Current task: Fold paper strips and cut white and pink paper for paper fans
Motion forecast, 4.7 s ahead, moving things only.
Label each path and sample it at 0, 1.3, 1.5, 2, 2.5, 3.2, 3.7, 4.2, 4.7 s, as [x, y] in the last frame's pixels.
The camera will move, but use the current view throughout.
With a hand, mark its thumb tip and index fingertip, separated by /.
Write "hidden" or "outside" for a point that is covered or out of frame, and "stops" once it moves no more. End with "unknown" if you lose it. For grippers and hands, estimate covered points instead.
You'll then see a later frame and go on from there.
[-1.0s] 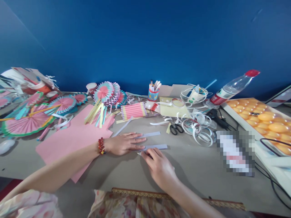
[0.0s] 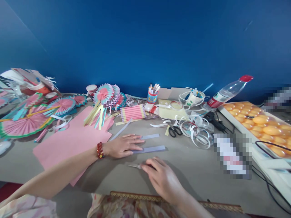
small craft knife: [140, 167] [175, 152] [176, 153] [176, 153] [176, 153] [172, 157] [167, 161] stops
folded lavender paper: [148, 150] [146, 150] [146, 150] [152, 159] [147, 154] [146, 154] [142, 151] stops
left hand: [133, 153]/[144, 151] [135, 137]/[136, 140] [136, 136]/[138, 130] [142, 150]/[142, 152] [145, 152]/[149, 150] [147, 156]/[150, 153] [146, 154]/[148, 152] [147, 178]/[158, 155] [147, 180]/[159, 156]
right hand: [151, 171]/[141, 167] [181, 159]/[176, 153] [182, 159]/[176, 152] [181, 159]/[176, 153] [181, 159]/[176, 152] [180, 164]/[173, 156] [177, 168]/[167, 162] [177, 168]/[166, 162] [176, 169]/[164, 162]

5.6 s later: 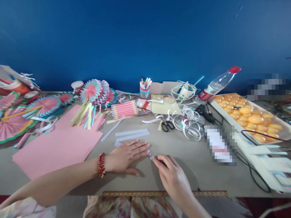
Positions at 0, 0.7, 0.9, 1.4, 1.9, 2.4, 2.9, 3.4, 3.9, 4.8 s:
small craft knife: [155, 159] [153, 159] [152, 158] [149, 158] [145, 156] [145, 153] [150, 148] [145, 149] [143, 149] [137, 150]
folded lavender paper: [133, 149] [134, 149] [134, 149] [135, 150] [135, 148] [134, 147] [140, 144] stops
left hand: [140, 176]/[151, 152] [137, 175]/[148, 149] [137, 176]/[148, 149] [132, 171]/[143, 146] unknown
right hand: [162, 165]/[152, 158] [159, 164]/[150, 158] [157, 164]/[148, 157] [153, 163]/[145, 156] [149, 162]/[141, 155] [150, 157]/[142, 152] [152, 151]/[146, 148] [148, 153]/[141, 149] [146, 153]/[139, 149] [140, 154]/[134, 150]

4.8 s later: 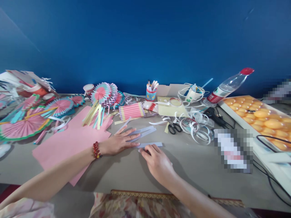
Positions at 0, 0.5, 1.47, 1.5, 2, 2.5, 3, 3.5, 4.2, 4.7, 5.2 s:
small craft knife: [144, 151] [141, 152] [145, 165] [148, 164] [171, 152] [173, 153] [178, 151] [177, 152] [168, 154] stops
folded lavender paper: [145, 145] [145, 145] [144, 145] [143, 145] [145, 144] [145, 144] [148, 162] [147, 152] [146, 150] stops
lavender paper strip: hidden hidden hidden hidden [145, 140] [142, 131] hidden hidden [138, 131] stops
left hand: [129, 145]/[140, 145] [128, 145]/[140, 145] [132, 149]/[139, 141] [133, 150]/[139, 140] [135, 139]/[134, 141] [143, 147]/[143, 141] [143, 151]/[146, 155] [144, 152]/[151, 153] [148, 152]/[149, 150] [150, 168]/[158, 151] unknown
right hand: [147, 156]/[140, 151] [145, 156]/[138, 151] [155, 168]/[146, 165] [158, 167]/[149, 165] [181, 159]/[173, 153] [182, 160]/[173, 153] [184, 159]/[179, 151] [183, 159]/[177, 152] [179, 160]/[168, 154] [176, 160]/[166, 154] [175, 159]/[166, 155]

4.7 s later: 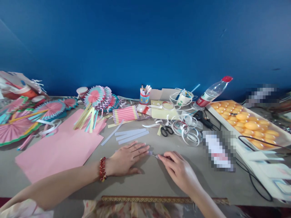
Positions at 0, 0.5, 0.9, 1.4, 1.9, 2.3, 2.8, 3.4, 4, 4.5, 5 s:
small craft knife: [159, 157] [159, 157] [158, 158] [155, 159] [152, 159] [149, 159] [144, 159] [142, 159] [136, 159] [135, 158] [133, 158]
right hand: [167, 161]/[158, 156] [167, 161]/[157, 157] [166, 162]/[156, 158] [162, 163]/[152, 159] [158, 164]/[149, 160] [155, 164]/[145, 159] [147, 163]/[139, 159] [145, 162]/[138, 158] [139, 163]/[132, 159] stops

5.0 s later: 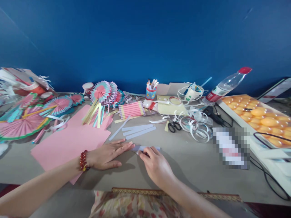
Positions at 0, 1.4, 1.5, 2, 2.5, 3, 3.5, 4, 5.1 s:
small craft knife: [141, 153] [136, 153] [136, 153] [136, 154] [135, 153] [131, 157] [156, 162] [179, 150] [177, 150]
folded lavender paper: [141, 148] [141, 148] [142, 148] [141, 148] [141, 148] [142, 149] [142, 148] [145, 149] [149, 154]
left hand: [121, 166]/[132, 145] [119, 173]/[131, 149] [119, 173]/[131, 149] [117, 160]/[127, 141] [115, 157]/[125, 142] [115, 156]/[126, 142] [130, 154]/[135, 144] [133, 146]/[132, 149] [142, 145]/[144, 148]
right hand: [145, 158]/[139, 154] [144, 157]/[137, 153] [143, 157]/[136, 153] [140, 158]/[134, 153] [140, 158]/[133, 154] [134, 161]/[129, 158] [168, 167]/[157, 161] [185, 157]/[179, 150] [184, 158]/[177, 151]

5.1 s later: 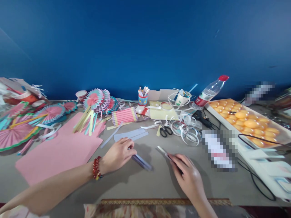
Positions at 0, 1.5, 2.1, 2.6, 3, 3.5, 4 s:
small craft knife: [168, 155] [156, 158] [155, 160] [155, 160] [155, 161] [151, 161] [150, 161]
folded lavender paper: [140, 160] [133, 152] [130, 153] stops
left hand: [133, 152]/[135, 155] [132, 154]/[136, 153] [137, 181]/[146, 155] [137, 181]/[146, 155] [137, 182]/[147, 155] [137, 180]/[146, 154] [134, 178]/[144, 152]
right hand: [174, 162]/[168, 155] [166, 162]/[156, 158] [164, 163]/[155, 160] [163, 163]/[154, 160] [163, 165]/[153, 160] [159, 166]/[149, 160] [156, 166]/[147, 161]

